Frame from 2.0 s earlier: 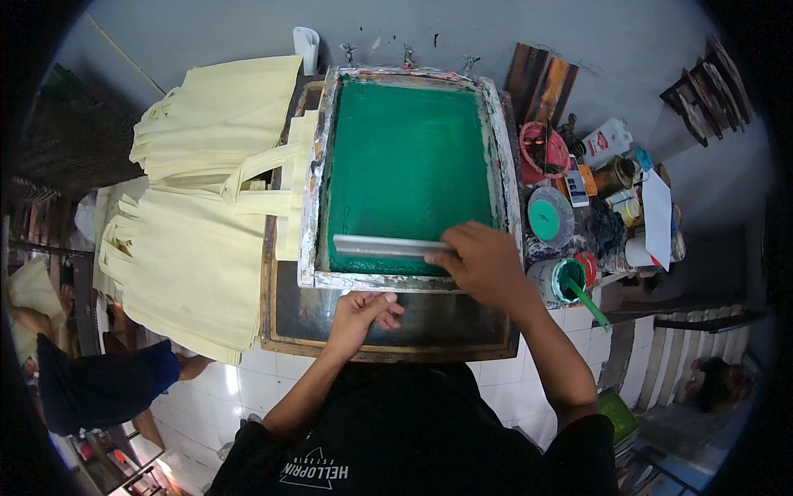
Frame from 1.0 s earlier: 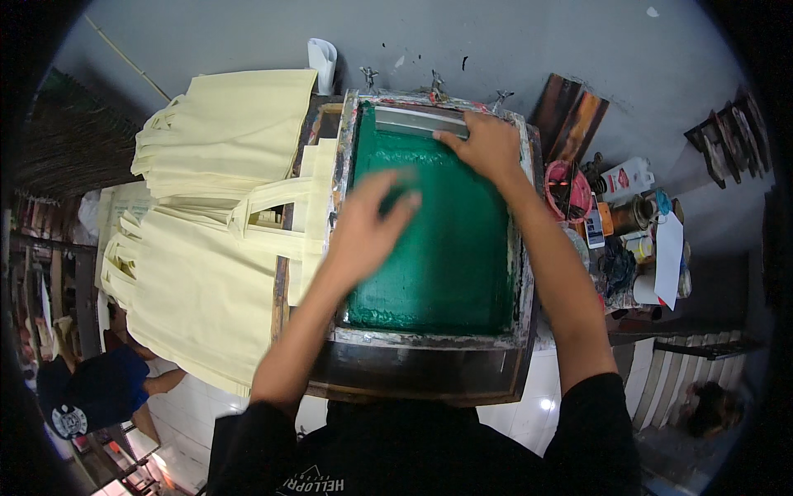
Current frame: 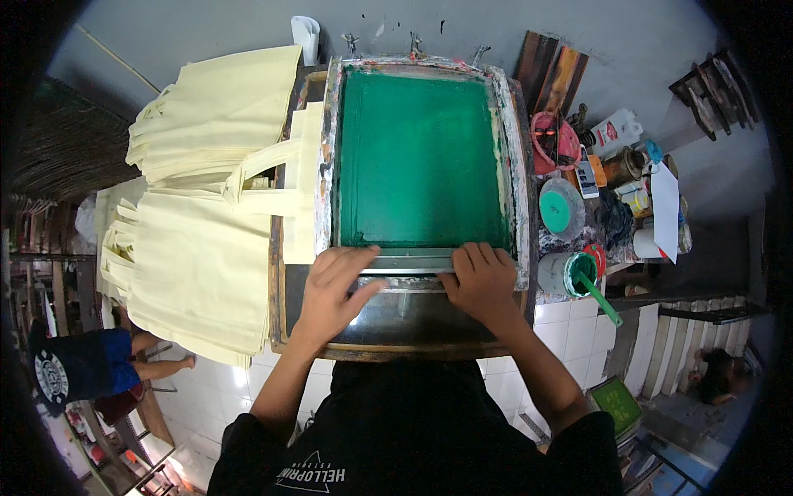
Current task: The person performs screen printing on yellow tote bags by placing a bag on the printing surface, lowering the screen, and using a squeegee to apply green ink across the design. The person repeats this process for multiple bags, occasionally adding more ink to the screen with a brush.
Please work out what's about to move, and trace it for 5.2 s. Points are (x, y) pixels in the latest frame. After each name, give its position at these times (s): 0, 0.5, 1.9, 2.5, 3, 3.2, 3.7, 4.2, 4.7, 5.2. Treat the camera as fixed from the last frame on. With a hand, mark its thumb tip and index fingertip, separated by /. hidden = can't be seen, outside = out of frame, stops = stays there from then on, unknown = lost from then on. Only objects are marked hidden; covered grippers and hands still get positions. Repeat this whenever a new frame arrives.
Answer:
metal-handled squeegee: (419, 260) (439, 115) hidden hidden (435, 201) (420, 264) (422, 101) (420, 82) (411, 154) (423, 260)
green printing screen frame: (419, 167) (414, 106) outside outside (420, 152) (423, 168) stops
yellow tote bag: hidden hidden (396, 183) (399, 181) (308, 179) stops
left hand: (379, 282)/(368, 248) (323, 222)/(233, 169) (506, 168)/(479, 118) (512, 161)/(480, 110) (391, 282)/(401, 274) (398, 293)/(404, 304) (398, 298)/(403, 304) (399, 224)/(409, 224) (375, 157)/(368, 147) (368, 286)/(347, 238)
right hand: (442, 270)/(459, 261) (533, 150)/(546, 118) unknown

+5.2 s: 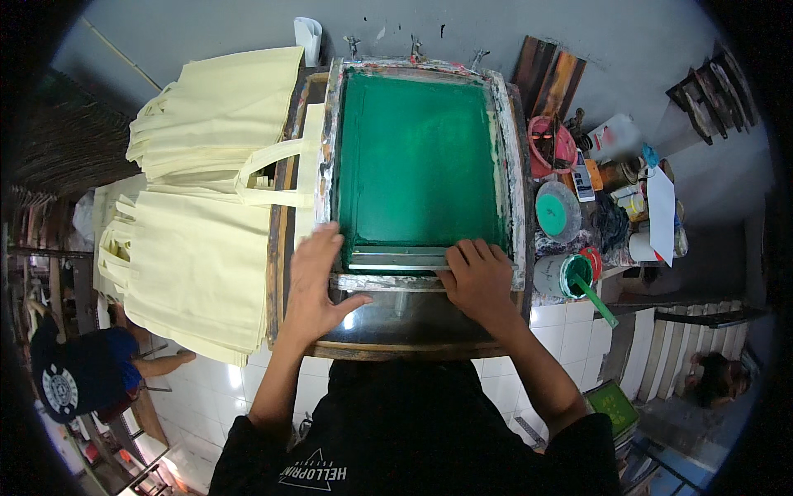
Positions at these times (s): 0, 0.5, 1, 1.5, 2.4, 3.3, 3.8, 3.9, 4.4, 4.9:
metal-handled squeegee: (419, 259) (444, 70) hidden hidden hidden hidden hidden hidden hidden hidden
green printing screen frame: (418, 169) (403, 102) (433, 4) outside outside outside outside outside outside outside
yellow tote bag: (309, 180) (309, 180) (397, 178) (179, 239) (147, 259) stops
yellow tote bag: hidden hidden hidden (201, 102) (215, 90) (337, 178) (396, 185) (396, 184) (408, 175) (411, 180)
left hand: (363, 285)/(343, 237) (283, 195)/(208, 152) (306, 193)/(284, 194) (105, 242)/(96, 243) (264, 137)/(260, 130) (429, 262)/(433, 246) (465, 174)/(466, 160) (452, 156)/(454, 145) (460, 147)/(468, 138) (450, 145)/(454, 112)
right hand: (439, 269)/(455, 261) (525, 107)/(541, 86) outside outside unknown

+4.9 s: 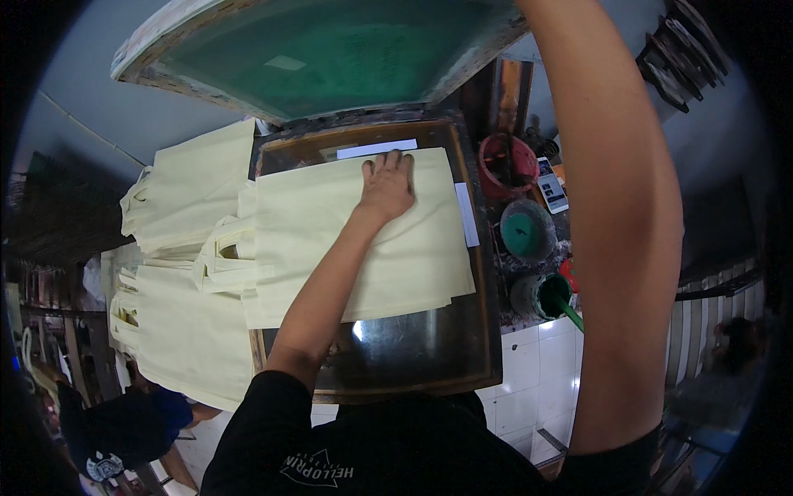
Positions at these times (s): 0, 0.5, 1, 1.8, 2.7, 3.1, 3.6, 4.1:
metal-handled squeegee: hidden hidden hidden hidden hidden hidden (363, 285) (358, 212)
green printing screen frame: (328, 56) (335, 54) (329, 54) (334, 53) (333, 55) (320, 88) (365, 223) (367, 223)
yellow tote bag: (362, 236) (354, 237) (346, 242) (355, 236) (358, 235) (360, 235) (251, 255) (251, 255)
left hand: (405, 189)/(405, 154) (379, 166)/(386, 154) (373, 175)/(379, 165) (453, 206)/(431, 163) unknown
right hand: outside outside outside outside outside outside (394, 296)/(415, 284) (372, 216)/(395, 203)

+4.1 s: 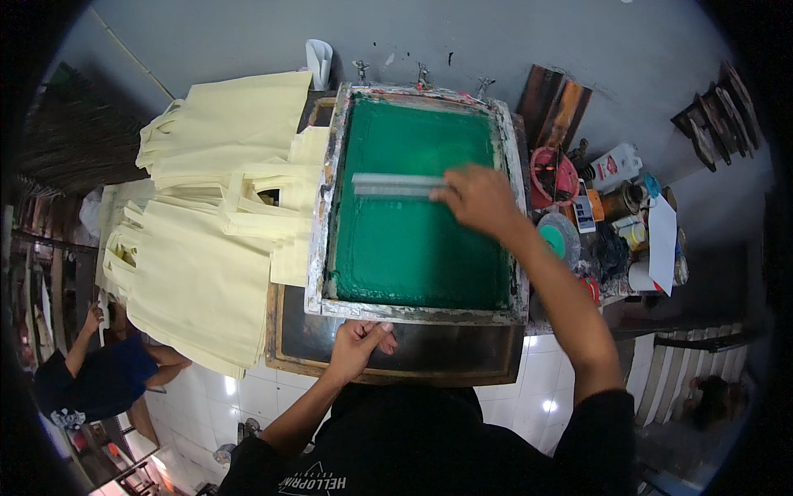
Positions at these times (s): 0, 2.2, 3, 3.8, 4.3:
metal-handled squeegee: (418, 187) (433, 170) hidden hidden hidden
green printing screen frame: (420, 201) (416, 147) (445, 33) (418, 28) (424, 31)
yellow tote bag: (297, 206) (297, 206) (301, 213) (79, 283) (79, 283)
yellow tote bag: hidden hidden (451, 226) (412, 210) (414, 209)
left hand: (387, 322)/(392, 334) (324, 256)/(236, 181) (182, 212)/(174, 200) (501, 193)/(479, 147) (507, 191)/(479, 146)
right hand: (433, 195)/(455, 188) (525, 202)/(534, 180) outside outside outside

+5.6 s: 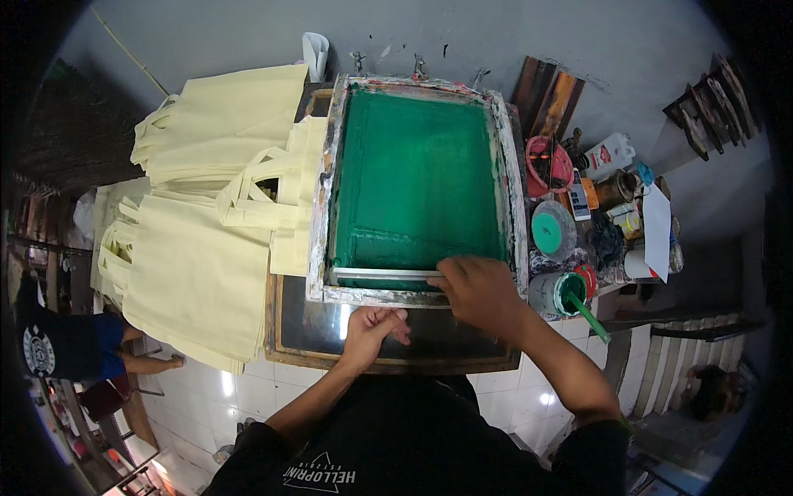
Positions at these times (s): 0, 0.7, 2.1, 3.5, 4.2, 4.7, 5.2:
metal-handled squeegee: (406, 277) (414, 94) (415, 274) hidden hidden hidden hidden
green printing screen frame: (419, 186) (418, 188) (418, 188) (438, 21) (436, 16) (436, 16) (446, 18)
yellow tote bag: hidden hidden hidden (391, 203) (401, 196) stops
left hand: (400, 311)/(404, 320) (401, 320)/(414, 325) (362, 305)/(331, 243) (422, 194)/(423, 184) (456, 171)/(460, 163) (496, 185)/(479, 141) (501, 183)/(479, 136)
right hand: (436, 281)/(447, 273) (427, 95)/(440, 91) (443, 287)/(449, 273) outside outside outside outside

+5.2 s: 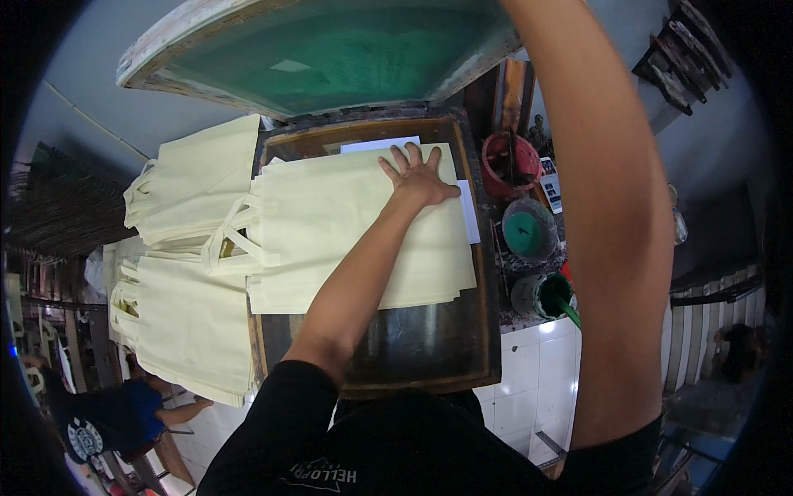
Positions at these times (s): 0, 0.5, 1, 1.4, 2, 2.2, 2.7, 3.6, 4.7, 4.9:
metal-handled squeegee: hidden (342, 238) (359, 244) (355, 125) (354, 173) (355, 204) (376, 298) hidden hidden hidden
green printing screen frame: (332, 53) (352, 203) (374, 218) (377, 219) (369, 217) (369, 217) (369, 217) (334, 53) (336, 48) (330, 47)
yellow tote bag: (367, 227) (237, 239) (237, 239) (237, 239) (237, 239) (237, 239) (237, 239) (353, 222) (93, 339) (93, 339)
left hand: (460, 192)/(432, 148) (347, 322)/(356, 313) (371, 341)/(377, 347) (360, 346)/(377, 345) (324, 179)/(320, 167) (326, 211)/(322, 202) (336, 329)/(309, 286) (278, 254)/(261, 244) (428, 168)/(412, 157) (440, 167)/(419, 144)
right hand: outside (381, 255)/(405, 242) (375, 247)/(398, 235) (362, 132)/(376, 113) (361, 182)/(391, 163) (365, 214)/(396, 195) (392, 306)/(407, 294) outside outside outside

